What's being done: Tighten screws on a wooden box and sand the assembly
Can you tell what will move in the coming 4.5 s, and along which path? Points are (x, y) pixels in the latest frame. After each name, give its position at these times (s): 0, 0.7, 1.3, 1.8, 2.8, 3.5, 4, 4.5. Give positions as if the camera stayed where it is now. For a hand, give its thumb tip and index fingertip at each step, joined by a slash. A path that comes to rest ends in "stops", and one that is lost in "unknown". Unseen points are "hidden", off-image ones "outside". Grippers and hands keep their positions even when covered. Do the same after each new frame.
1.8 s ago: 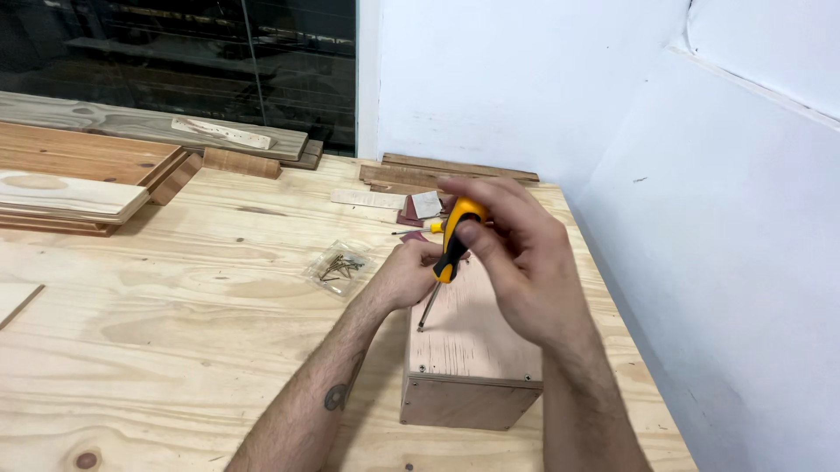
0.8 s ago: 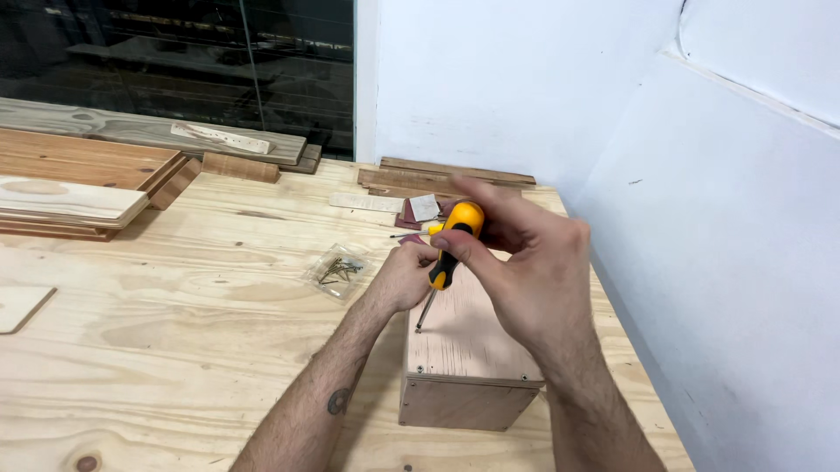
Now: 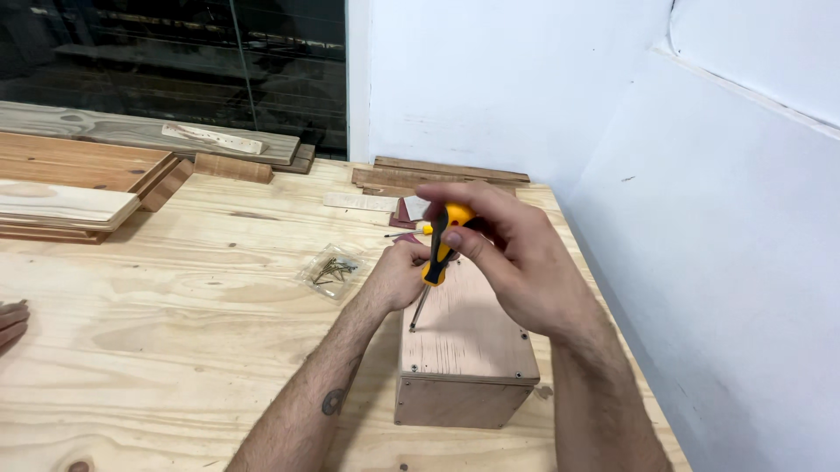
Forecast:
left hand: (438, 267)/(454, 264) (440, 266)/(456, 262) (446, 258)/(449, 280) (448, 255)/(440, 280) (443, 260)/(418, 275) (439, 269)/(431, 282) (448, 257)/(456, 272) (429, 266)/(423, 279)
right hand: (450, 230)/(416, 194) (461, 225)/(426, 182) (460, 232)/(420, 202) (437, 237)/(421, 177) (453, 238)/(421, 224) (444, 233)/(422, 214) (457, 237)/(416, 197) (428, 230)/(419, 185)

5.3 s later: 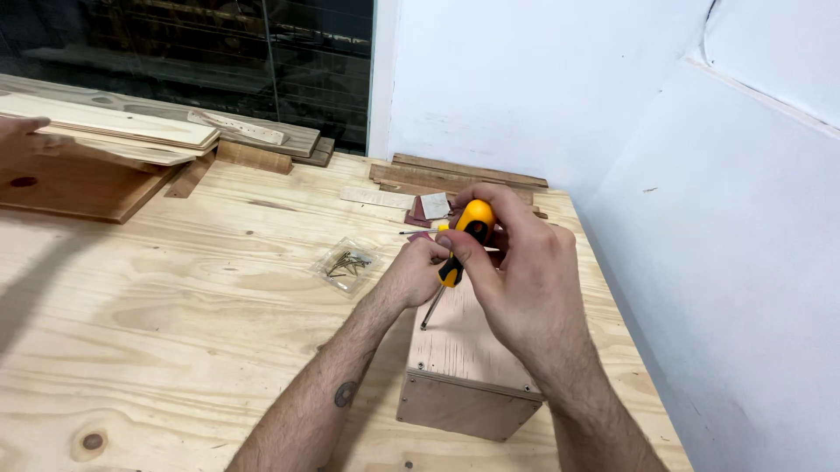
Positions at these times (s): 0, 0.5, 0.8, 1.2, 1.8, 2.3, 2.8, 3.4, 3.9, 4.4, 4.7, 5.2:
left hand: (453, 266)/(430, 277) (476, 280)/(475, 267) (471, 274)/(443, 281) (474, 276)/(473, 265) (476, 274)/(473, 264) (472, 275)/(472, 270) (474, 273)/(471, 272) (432, 253)/(456, 250) (460, 392)/(414, 289) stops
right hand: (453, 231)/(454, 212) (463, 225)/(443, 179) (443, 230)/(447, 194) (461, 232)/(437, 211) (471, 236)/(439, 211) (463, 228)/(445, 176) (454, 227)/(457, 198) (473, 230)/(445, 200) (463, 231)/(450, 215) (471, 244)/(434, 205) (461, 236)/(457, 212) (476, 236)/(445, 213)

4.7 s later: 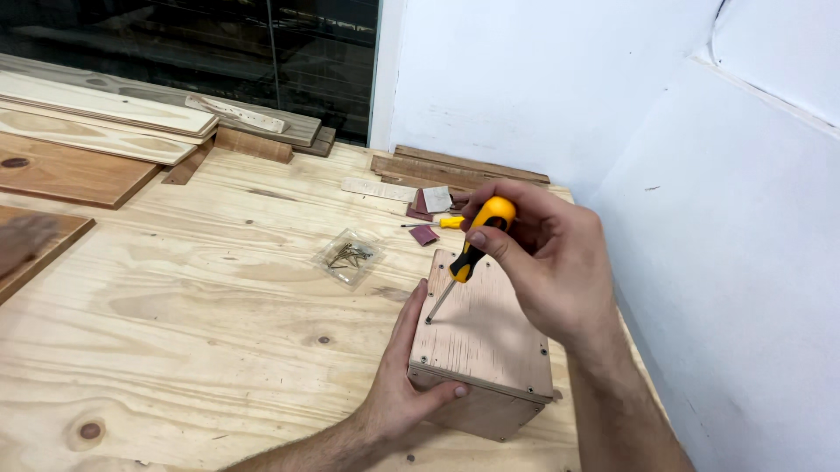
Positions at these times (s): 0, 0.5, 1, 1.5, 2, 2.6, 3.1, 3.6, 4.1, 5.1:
right hand: (472, 229)/(469, 205) (490, 230)/(458, 205) (463, 235)/(468, 158) (469, 231)/(459, 210) (488, 231)/(455, 185) (460, 220)/(466, 167) (471, 226)/(455, 217) (480, 220)/(452, 184) (463, 230)/(467, 200) (465, 238)/(469, 207)

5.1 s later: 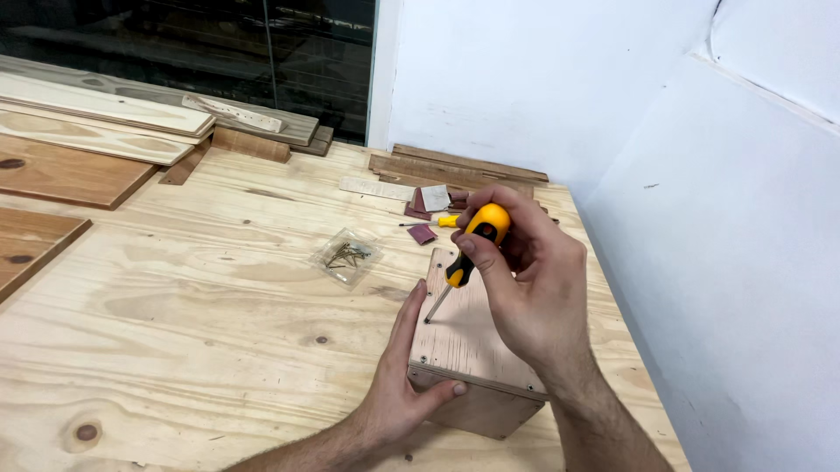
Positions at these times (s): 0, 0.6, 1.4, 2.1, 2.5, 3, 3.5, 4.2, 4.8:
yellow and black screwdriver: (465, 262) (463, 260) (470, 243) (559, 234) (528, 237) (540, 233) (459, 196) (463, 223) (454, 215)
plywood box: (475, 347) (481, 348) (484, 348) (500, 350) (510, 352) (510, 352) (498, 359) (488, 373) (488, 373)
left hand: (464, 381)/(420, 288) (466, 382)/(422, 287) (461, 376)/(432, 290) (474, 408)/(455, 310) (476, 290)/(466, 235) (524, 244)/(564, 203) (455, 175)/(465, 112) (471, 201)/(489, 145) (473, 190)/(482, 147)
right hand: (464, 236)/(468, 205) (471, 237)/(458, 221) (475, 209)/(469, 166) (590, 209)/(597, 181) (542, 226)/(557, 201) (522, 242)/(536, 206) (475, 277)/(469, 269) (457, 287)/(449, 282) (456, 286)/(450, 284)

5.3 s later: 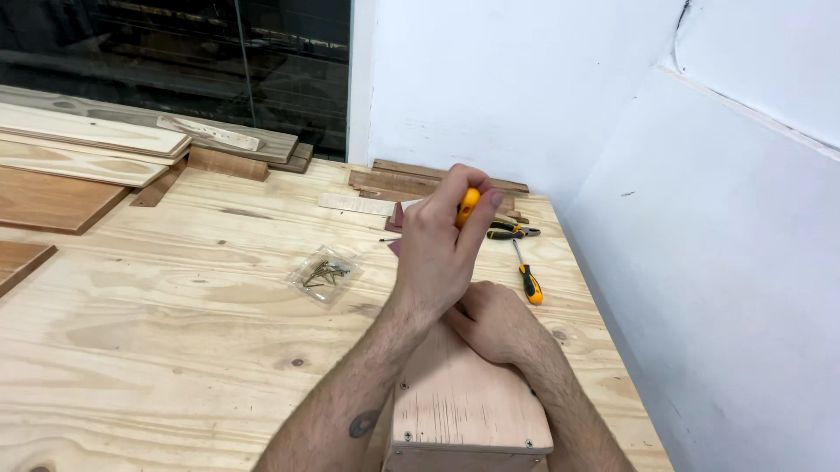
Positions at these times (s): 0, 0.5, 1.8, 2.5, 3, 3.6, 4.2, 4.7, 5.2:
yellow and black screwdriver: (461, 220) (409, 212) (418, 218) (477, 269) hidden (687, 310) (550, 264) (570, 263) (531, 267)
plywood box: (465, 392) (464, 391) (447, 396) (450, 400) (465, 396) (439, 338) (434, 317) (432, 296) (442, 294)
left hand: (500, 196)/(491, 202) (435, 165)/(429, 177) (447, 183)/(454, 223) (486, 251)/(500, 212) outside/(458, 336) (355, 333)/(382, 248) (390, 241)/(379, 246) (387, 248)/(394, 231) (403, 304)/(406, 254)
right hand: (438, 304)/(448, 312) (429, 300)/(427, 297) (426, 303)/(428, 304) (455, 303)/(451, 276) (508, 281)/(525, 296) (507, 290)/(512, 306) (473, 253)/(486, 260) (521, 259)/(505, 258) (500, 273)/(483, 266)

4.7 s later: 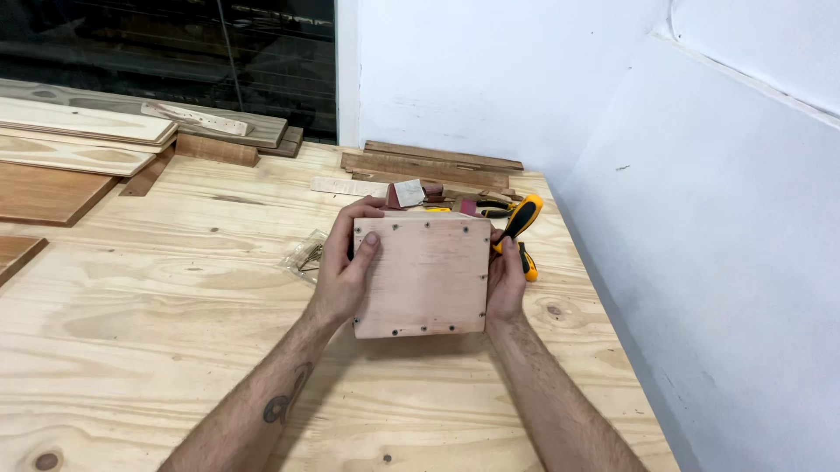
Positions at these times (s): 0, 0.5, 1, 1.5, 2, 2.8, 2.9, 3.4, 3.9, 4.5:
yellow and black screwdriver: (516, 227) (503, 238) (504, 240) hidden hidden hidden hidden (491, 266) stops
plywood box: (421, 275) (432, 273) (428, 272) (427, 271) (426, 270) (426, 271) (427, 271) (426, 271) (402, 285) (366, 305)
left hand: (374, 230)/(381, 212) (393, 285)/(394, 235) (384, 299)/(385, 231) (348, 244)/(363, 223) (353, 243)/(366, 220) (352, 242)/(365, 221) (352, 243)/(364, 221) (350, 241)/(364, 226) (321, 259)/(337, 246) (244, 308)/(299, 286)
right hand: (512, 236)/(496, 236) (492, 251)/(476, 245) (501, 248)/(491, 260) (486, 282)/(488, 276) (488, 283)/(491, 267) (489, 276)/(490, 270) (487, 274)/(487, 270) (531, 267)/(541, 258) (455, 275)/(447, 275) (480, 217)/(473, 206)

